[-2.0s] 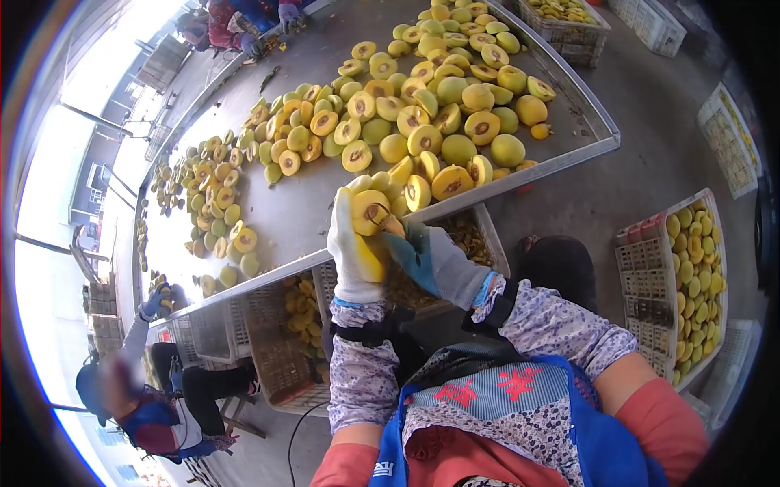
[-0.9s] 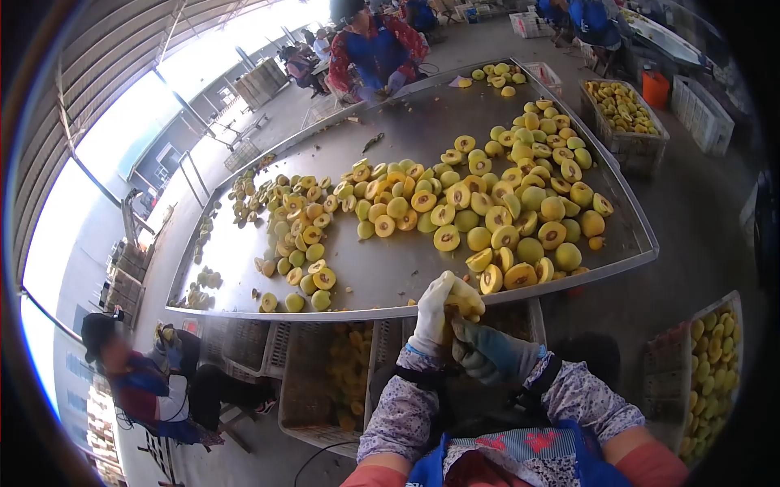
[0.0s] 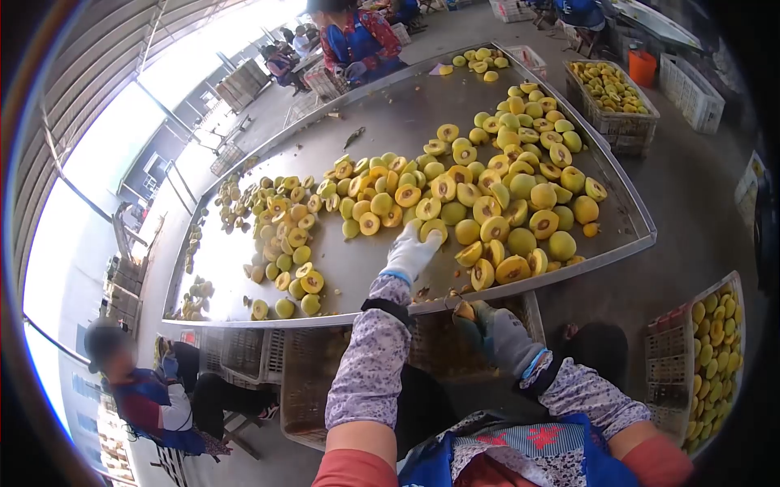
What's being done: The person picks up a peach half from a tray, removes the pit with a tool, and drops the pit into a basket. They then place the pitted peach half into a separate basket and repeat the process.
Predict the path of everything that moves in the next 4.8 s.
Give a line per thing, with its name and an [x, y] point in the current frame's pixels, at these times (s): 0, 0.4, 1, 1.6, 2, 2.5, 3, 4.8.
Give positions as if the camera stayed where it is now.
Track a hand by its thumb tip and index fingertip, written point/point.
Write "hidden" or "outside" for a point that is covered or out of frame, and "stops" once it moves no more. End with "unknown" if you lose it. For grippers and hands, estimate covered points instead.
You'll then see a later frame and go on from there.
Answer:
yellow-green peach half: [433, 231] [444, 242] [438, 282] [449, 289] [452, 293] [455, 297] [452, 295] [444, 290]
left hand: [435, 234]/[413, 224] [451, 247]/[437, 224] [405, 267]/[437, 254] [453, 281]/[446, 265] [456, 288]/[455, 273] [453, 282]/[458, 271] [435, 281]/[448, 264] [425, 269]/[449, 283]
right hand: [460, 324]/[468, 314] [465, 318]/[472, 312] [454, 312]/[457, 311] [450, 312]/[459, 314] [453, 316]/[457, 313] [452, 318]/[452, 316] [455, 316]/[453, 317] [466, 329]/[461, 326]

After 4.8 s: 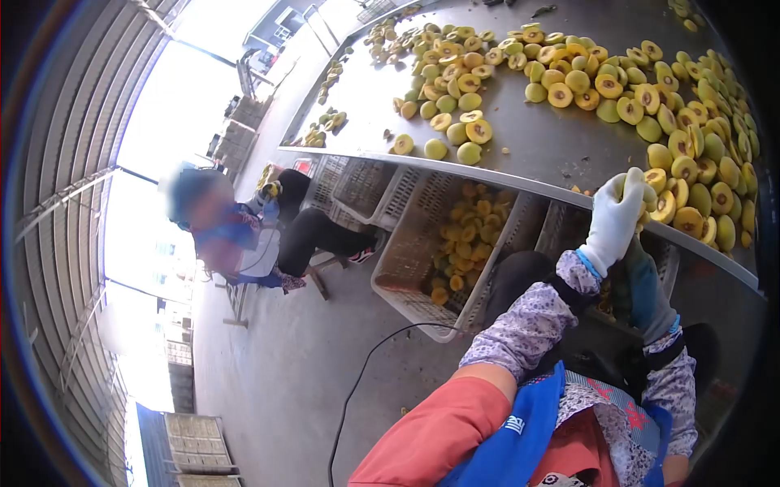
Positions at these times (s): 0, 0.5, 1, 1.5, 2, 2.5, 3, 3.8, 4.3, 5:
wooden-handled pitting tool: hidden hidden [616, 254] [625, 238] [632, 234] [646, 204] [642, 212] [621, 234] [619, 255] [627, 222]
yellow-green peach half: [641, 201] [636, 218] [569, 182] hidden hidden hidden hidden hidden hidden hidden
yellow peach half: hidden hidden [565, 94] [565, 94] [579, 97] [608, 140] [631, 184] [612, 212] [526, 176] hidden
orange-yellow peach half: hidden hidden hidden hidden hidden hidden [583, 156] [583, 156] [583, 156] [591, 140]
orange-yellow peach half: hidden hidden hidden hidden [559, 118] [586, 178] stops
orange peach half: hidden hidden hidden hidden [580, 118] [624, 170] stops
left hand: [633, 167]/[646, 196] [650, 194]/[650, 230] [549, 148]/[567, 153] [540, 107]/[517, 85] [588, 115]/[586, 88] [626, 149]/[623, 135] [634, 154]/[656, 164] [624, 172]/[639, 199] [522, 142]/[536, 141] [592, 139]/[585, 128]
right hand: [626, 257]/[620, 250] [625, 267]/[622, 250] [615, 271]/[616, 271] [621, 250]/[627, 249] [628, 246]/[630, 237] [639, 221]/[633, 218] [635, 220]/[626, 215] [611, 247]/[598, 254] [619, 262]/[623, 270] [621, 238]/[624, 227]

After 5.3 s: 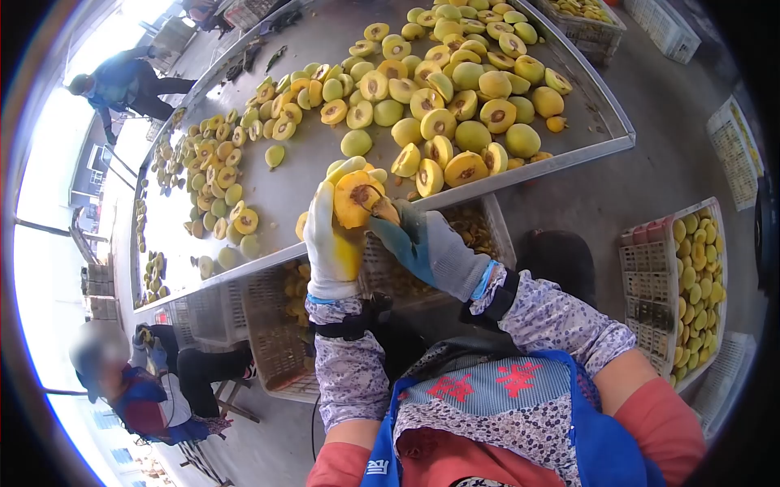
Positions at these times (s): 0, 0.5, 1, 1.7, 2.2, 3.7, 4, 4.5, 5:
wooden-handled pitting tool: [381, 207] [384, 220] [385, 234] [381, 238] [403, 246] [385, 236] [376, 238] [416, 249] [418, 230]
orange-yellow peach half: [357, 198] [372, 210] [374, 218] [383, 222] hidden hidden hidden hidden hidden
orange-yellow peach half: [302, 225] [302, 225] [302, 225] [302, 225] [302, 225] [371, 219] [381, 223] hidden hidden
left hand: [360, 189]/[355, 165] [333, 196]/[361, 178] [335, 203]/[365, 189] [340, 199]/[382, 189] [269, 230]/[250, 230] [343, 199]/[355, 192] [351, 193]/[381, 199] [246, 238]/[241, 233] [381, 174]/[363, 163]
right hand: [378, 230]/[380, 225] [373, 235]/[372, 237] [374, 232]/[376, 263] [387, 245]/[406, 288] [409, 257]/[418, 250] [371, 244]/[379, 265] [383, 245]/[405, 287] [413, 287]/[429, 263] [423, 247]/[432, 236]

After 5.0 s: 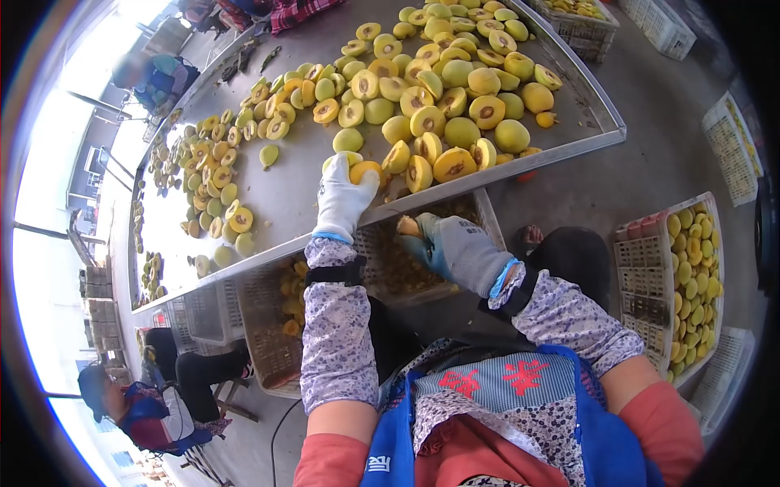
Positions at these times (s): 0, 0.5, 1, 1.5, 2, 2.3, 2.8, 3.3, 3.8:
wooden-handled pitting tool: [408, 225] [394, 204] [392, 215] [394, 221] [395, 224] [395, 223] [375, 235] [401, 245] [393, 219]
orange peach half: [367, 175] [380, 195] [376, 204] [379, 210] [382, 212] [382, 208] [377, 224] hidden hidden
left hand: [371, 171]/[354, 161] [348, 171]/[368, 162] [357, 187]/[366, 173] [389, 199]/[366, 177] [389, 199]/[369, 177] [355, 181]/[386, 176] [361, 188]/[392, 212] [241, 235]/[244, 235] [351, 169]/[334, 154]
right hand: [412, 242]/[422, 231] [388, 220]/[391, 221] [386, 229]/[396, 230] [385, 234]/[392, 233] [386, 232]/[394, 237] [386, 233]/[380, 244] [380, 244]/[407, 287] [403, 261]/[414, 255] [388, 230]/[397, 227]

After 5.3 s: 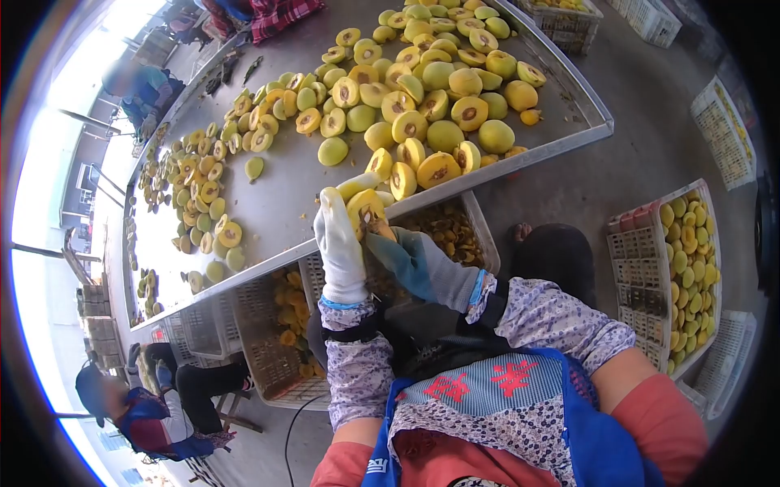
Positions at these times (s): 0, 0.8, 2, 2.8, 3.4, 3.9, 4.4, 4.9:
wooden-handled pitting tool: [379, 228] [362, 248] [374, 267] [389, 224] [378, 217] [377, 233] [381, 237] [386, 236]
green-yellow peach half: [364, 212] [354, 235] [329, 238] hidden hidden hidden hidden hidden
green peach half: [333, 151] [333, 151] [333, 151] [334, 159] [359, 210] [360, 222] [364, 227] [372, 225]
left hand: [333, 191]/[368, 182] [321, 199]/[359, 199] [283, 218]/[306, 199] [344, 165]/[334, 149] [336, 193]/[358, 181] [316, 207]/[360, 188] [325, 209]/[362, 196] [360, 207]/[367, 195]
right hand: [371, 244]/[370, 252] [361, 258]/[388, 295] [370, 280]/[382, 292] [384, 237]/[389, 227] [374, 233]/[383, 229] [369, 246]/[371, 250] [373, 250]/[377, 256] [378, 239]/[376, 250]

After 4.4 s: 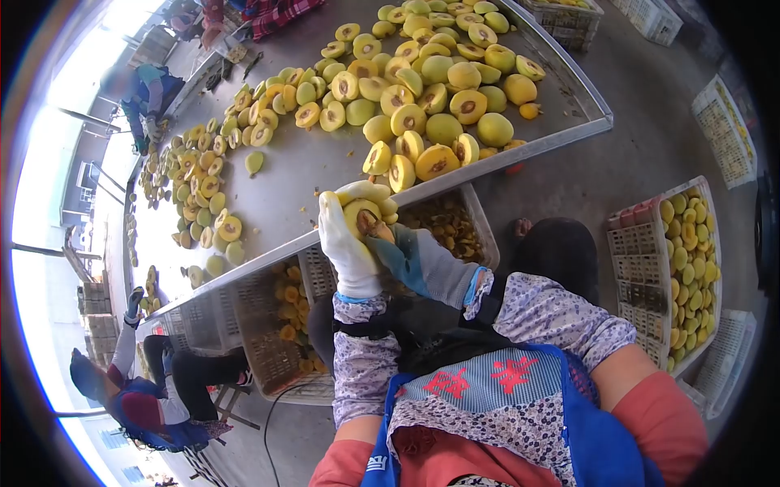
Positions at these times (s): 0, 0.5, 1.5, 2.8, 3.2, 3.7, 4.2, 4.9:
wooden-handled pitting tool: [379, 229] [385, 227] [379, 240] [398, 230] [406, 226] [362, 241] [371, 219] [375, 233]
pale yellow peach half: [377, 158] [377, 158] [377, 158] [377, 158] [381, 155] [323, 199] [352, 209] [359, 222]
left hand: [323, 200]/[361, 188] [358, 198]/[365, 186] [325, 195]/[366, 192] [283, 190]/[275, 190] [393, 152]/[373, 148] [319, 186]/[309, 171] [325, 198]/[343, 178] [352, 208]/[341, 186]
right hand: [371, 241]/[376, 248] [376, 230]/[375, 242] [370, 249]/[379, 278] [411, 245]/[418, 238] [413, 239]/[422, 231] [370, 250]/[378, 297] [362, 235]/[367, 230] [363, 243]/[375, 244]

